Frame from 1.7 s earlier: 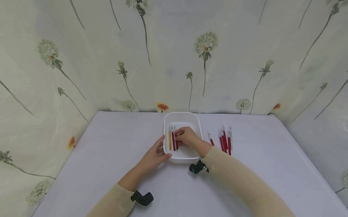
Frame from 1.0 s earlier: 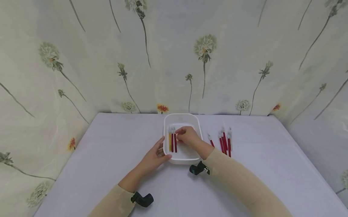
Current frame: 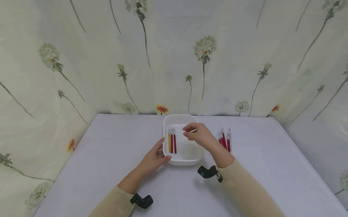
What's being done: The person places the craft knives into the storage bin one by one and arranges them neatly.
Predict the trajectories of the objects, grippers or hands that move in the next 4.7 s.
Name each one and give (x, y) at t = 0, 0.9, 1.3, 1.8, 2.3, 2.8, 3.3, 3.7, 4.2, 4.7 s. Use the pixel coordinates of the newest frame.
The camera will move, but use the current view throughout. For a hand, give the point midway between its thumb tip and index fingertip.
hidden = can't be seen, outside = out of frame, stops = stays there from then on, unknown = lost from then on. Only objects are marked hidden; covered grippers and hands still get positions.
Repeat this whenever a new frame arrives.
right hand: (190, 131) (215, 132) (224, 133) (232, 135) (234, 135) (234, 136) (235, 137) (235, 138) (236, 137) (237, 133)

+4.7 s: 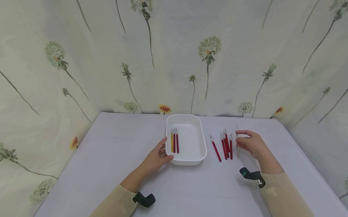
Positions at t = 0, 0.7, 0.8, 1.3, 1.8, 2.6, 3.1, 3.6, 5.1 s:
silver craft knife: (237, 139) (228, 134) (225, 134) (210, 133) (198, 134) (183, 136) (182, 138) stops
right hand: (240, 134) (232, 129) (230, 128) (216, 129) (203, 129) (188, 132) (187, 136) stops

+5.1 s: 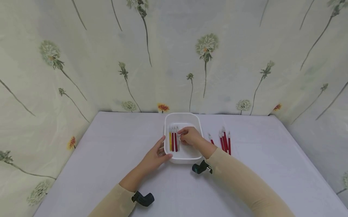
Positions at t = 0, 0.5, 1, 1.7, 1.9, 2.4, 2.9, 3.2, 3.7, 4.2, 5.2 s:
right hand: (185, 135) (186, 132) (193, 130) (212, 131) (218, 132) (226, 133) (233, 136) (233, 137) (233, 140) (234, 140) (233, 135)

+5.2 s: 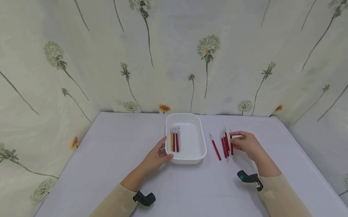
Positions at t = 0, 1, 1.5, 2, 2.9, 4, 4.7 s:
red craft knife: (232, 143) (215, 138) (204, 139) (195, 136) (186, 136) (183, 138) (183, 139)
right hand: (234, 136) (219, 132) (208, 131) (200, 130) (190, 129) (188, 133) (188, 134)

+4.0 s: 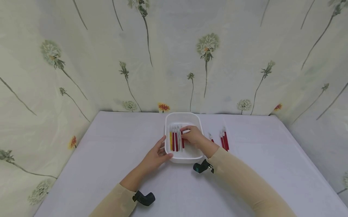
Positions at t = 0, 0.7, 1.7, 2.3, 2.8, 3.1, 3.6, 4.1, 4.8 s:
right hand: (187, 132) (187, 133) (188, 134) (187, 134) (189, 130) (192, 128) (204, 127) (218, 130) (230, 134)

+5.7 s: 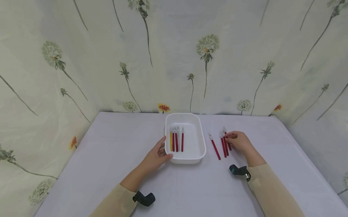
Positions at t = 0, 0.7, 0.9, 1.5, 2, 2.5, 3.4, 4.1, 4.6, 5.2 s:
red craft knife: (228, 140) (228, 139) (229, 139) (230, 139) (230, 138) (226, 137) (211, 133) (198, 133) (191, 133) (185, 135)
right hand: (230, 137) (231, 137) (231, 137) (233, 136) (233, 135) (229, 134) (215, 130) (203, 130) (196, 130) (191, 132)

